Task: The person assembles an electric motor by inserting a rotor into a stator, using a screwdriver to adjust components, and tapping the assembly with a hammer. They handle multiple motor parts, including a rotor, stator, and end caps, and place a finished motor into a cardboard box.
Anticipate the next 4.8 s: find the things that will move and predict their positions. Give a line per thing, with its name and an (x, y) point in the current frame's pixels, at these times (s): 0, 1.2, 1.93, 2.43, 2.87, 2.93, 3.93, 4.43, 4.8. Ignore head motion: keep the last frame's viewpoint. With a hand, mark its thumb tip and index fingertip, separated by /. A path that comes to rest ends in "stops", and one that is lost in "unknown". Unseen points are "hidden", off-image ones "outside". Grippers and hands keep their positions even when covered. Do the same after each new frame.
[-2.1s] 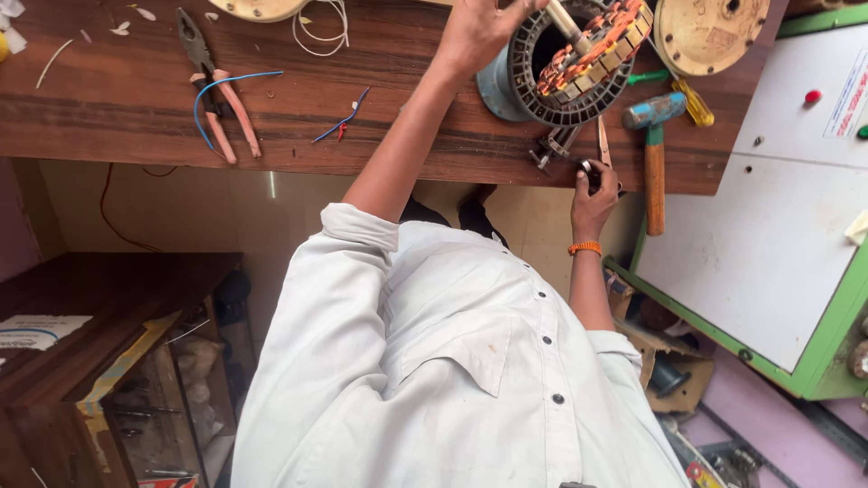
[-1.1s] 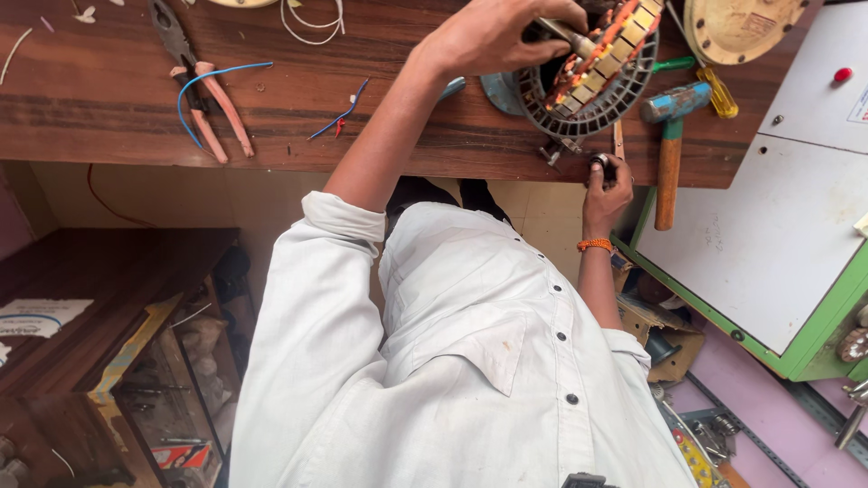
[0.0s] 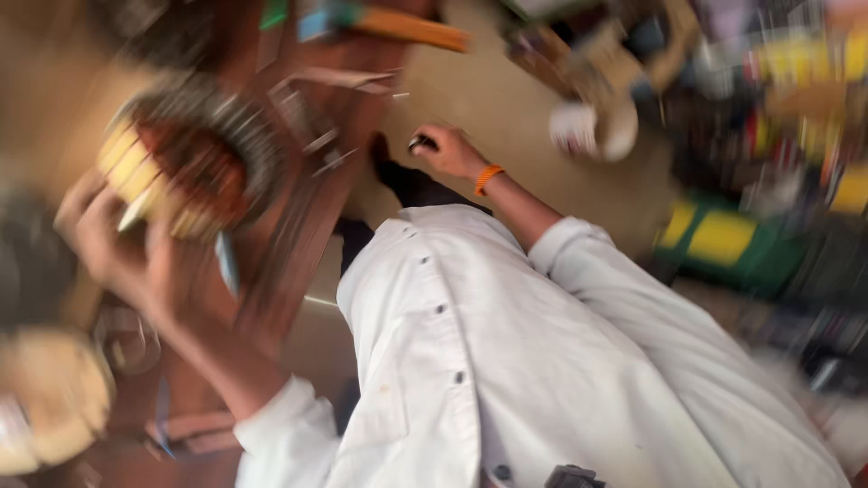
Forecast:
copper-wound stator with shaft: (170, 176) (162, 173) (162, 173) (162, 173) (162, 173) (162, 173) (162, 173) (162, 133) (195, 111)
small metal bearing: (420, 142) (610, 88) (562, 109) hidden hidden hidden hidden hidden hidden
left hand: (171, 198)/(131, 184) (419, 225)/(394, 224) (536, 90)/(513, 90) (399, 160)/(391, 142) (454, 152)/(446, 119) (476, 142)/(472, 105) (109, 334)/(72, 321) (65, 178)/(52, 166) (156, 112)/(127, 101)
right hand: (407, 143)/(407, 131) (600, 76)/(599, 81) (555, 101)/(551, 102) (611, 2)/(616, 13) (530, 79)/(529, 82) (541, 90)/(537, 95) (480, 41)/(467, 34) outside (305, 42)/(282, 38)

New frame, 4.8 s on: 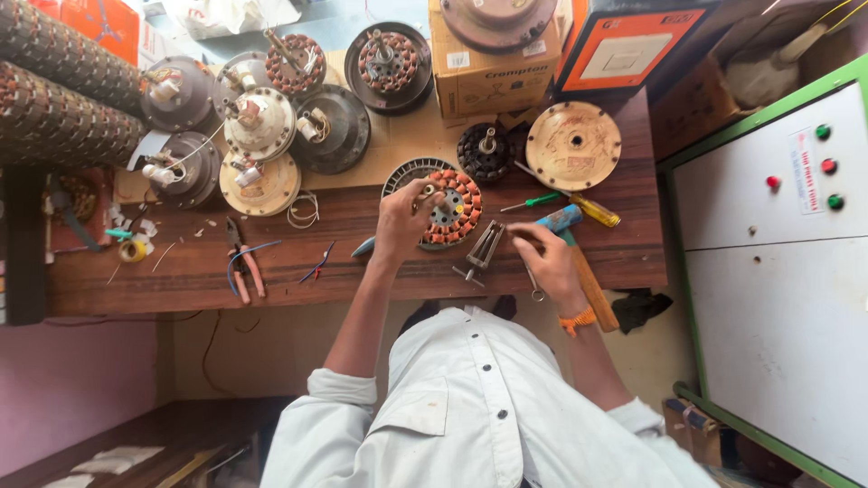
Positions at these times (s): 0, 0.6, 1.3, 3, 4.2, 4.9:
copper-wound stator with shaft: (446, 207) (446, 208) (339, 287) (300, 334) (337, 303) (333, 286)
reddish-brown motor end cap: (496, 14) (497, 9) (498, 4) (343, 214) stops
cream motor end cap: (574, 145) (574, 145) (574, 145) (574, 145) outside outside
left hand: (438, 192)/(436, 180) (447, 206)/(442, 199) (340, 294)/(333, 289) (303, 336)/(295, 333) (334, 305)/(328, 300) (331, 287)/(323, 282)
right hand: (521, 240)/(515, 228) (568, 248)/(564, 238) outside (603, 89)/(610, 82) outside (556, 2)/outside

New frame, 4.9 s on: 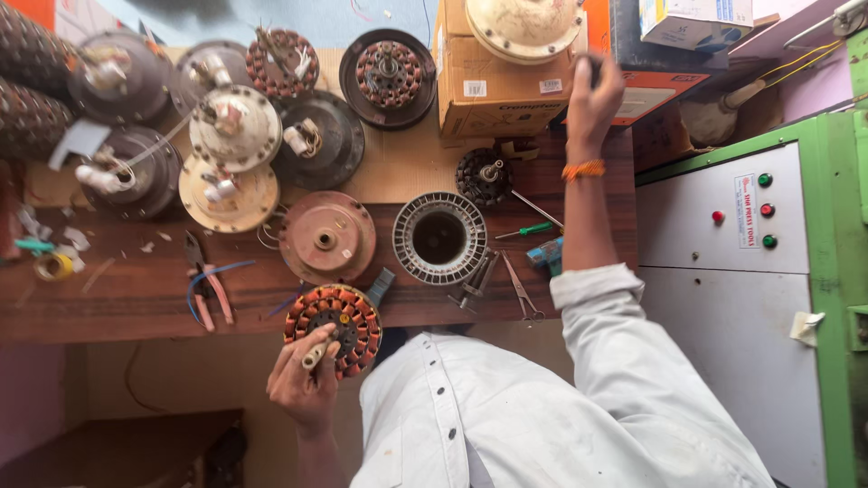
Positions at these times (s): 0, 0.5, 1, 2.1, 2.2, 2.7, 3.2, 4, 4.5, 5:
copper-wound stator with shaft: (332, 332) (338, 356) (322, 312) (447, 248) stops
cream motor end cap: (522, 19) (522, 5) hidden (587, 194) stops
brown Crompton cardboard box: (505, 79) (505, 79) (505, 79) (505, 79) (505, 79) (501, 99) (510, 91) (519, 105) (533, 100) (528, 118)
dark motor with wires: hidden hidden hidden hidden hidden hidden hidden (510, 83) (509, 86) (562, 69)
left hand: (332, 335)/(324, 330) (340, 355)/(331, 348) (332, 312)/(322, 303) (442, 259)/(442, 243) (439, 258)/(441, 241) (481, 102)/(477, 90) (512, 119)/(505, 100) (482, 159)/(446, 76) (487, 161)/(447, 75) (494, 160)/(454, 82)
right hand: (580, 47)/(574, 41) outside unknown

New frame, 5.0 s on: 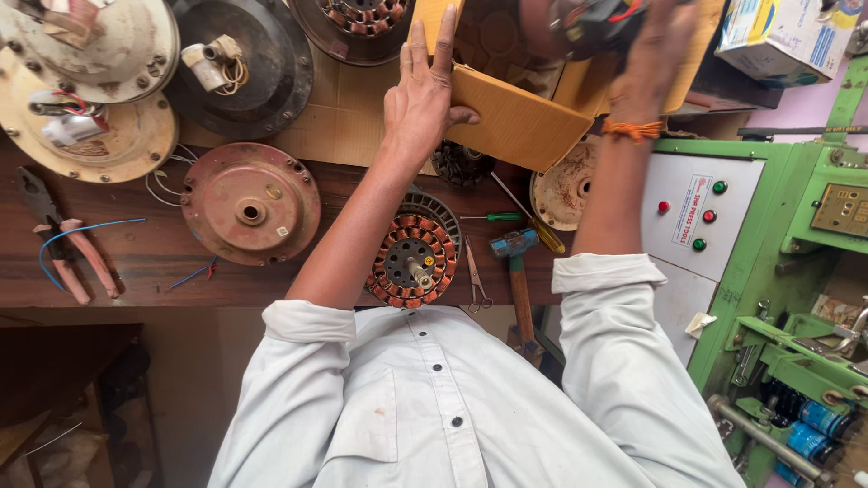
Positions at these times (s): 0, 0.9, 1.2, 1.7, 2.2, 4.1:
brown Crompton cardboard box: (522, 68) (535, 43) (526, 29) (524, 25) (511, 7) outside
dark motor with wires: (586, 24) (528, 22) (537, 23) (554, 42) (601, 30) (601, 30)
left hand: (473, 122)/(447, 9) (472, 120)/(442, 9) (468, 114)/outside (456, 79)/(426, 7) (419, 78)/(424, 58) (534, 43)/outside

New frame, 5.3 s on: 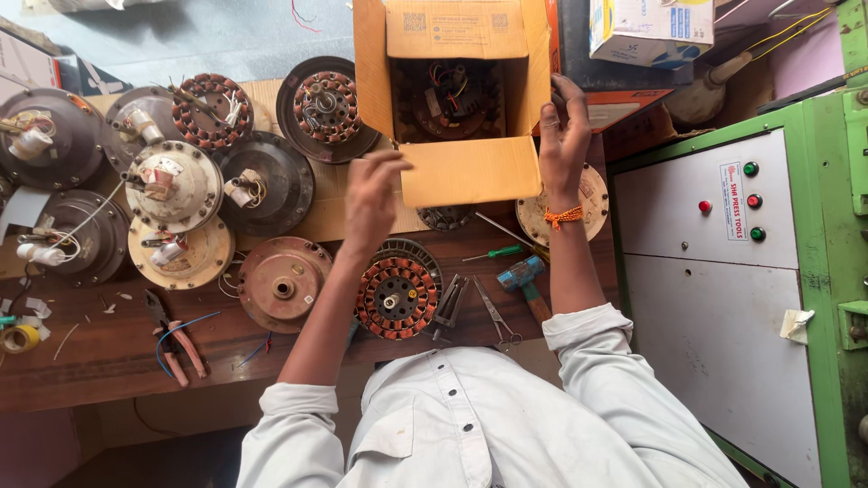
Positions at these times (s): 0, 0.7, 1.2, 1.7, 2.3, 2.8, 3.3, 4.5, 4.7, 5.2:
cream motor end cap: (562, 206) (562, 206) (562, 206) (562, 206) (560, 200) (567, 205) (565, 206) (497, 78) (498, 78) (438, 82)
brown Crompton cardboard box: (458, 98) (457, 70) (452, 79) (462, 84) (464, 91) (460, 77) (470, 153) (444, 123) stops
left hand: (394, 175)/(410, 166) (468, 176)/(487, 117) (374, 83)/(364, 71) (493, 148)/(471, 74) (491, 151)/(478, 70) (476, 114)/(456, 52) (464, 150)/(449, 143) (392, 109)/(390, 93) (447, 110)/(392, 48) (448, 121)/(367, 59)
right hand: (547, 102)/(553, 78) (563, 98)/(560, 73) (471, 118)/(472, 100) (593, 157)/(593, 144) (599, 202)/(601, 200) (492, 138)/(489, 91) (605, 190)/(610, 187) (526, 98)/(535, 86) (521, 110)/(549, 91) (471, 94)/(517, 37)

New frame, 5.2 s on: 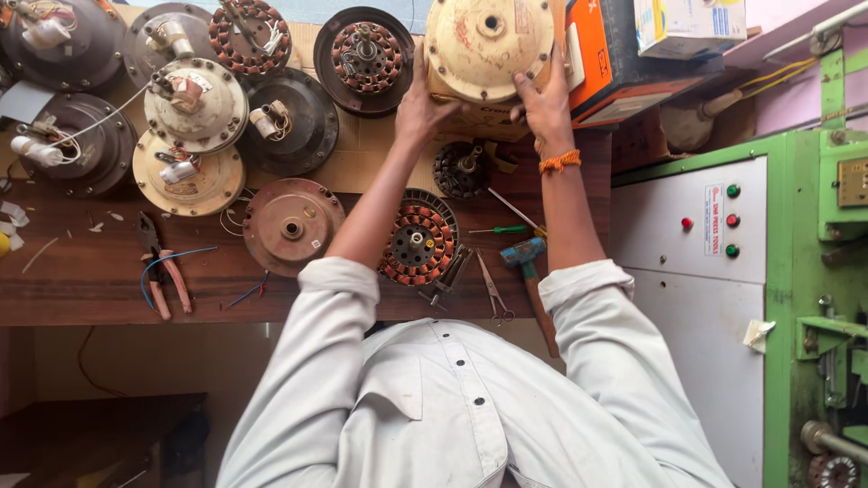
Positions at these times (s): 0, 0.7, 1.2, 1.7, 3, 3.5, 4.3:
copper-wound stator with shaft: (415, 244) (415, 244) (415, 244) (415, 244) hidden (507, 5) hidden
cream motor end cap: (490, 38) (513, 32) (492, 62) (492, 62) (492, 62) (492, 62) hidden
left hand: (478, 91)/(415, 14) (466, 24)/outside (356, 114)/(360, 94) (263, 252)/(256, 245) (290, 277)/(294, 271) (321, 271)/(321, 264) (330, 266)/(331, 258)
right hand: (509, 65)/(559, 20) (540, 41)/(570, 9) (560, 95)/(565, 82) (587, 153)/(585, 144) unknown

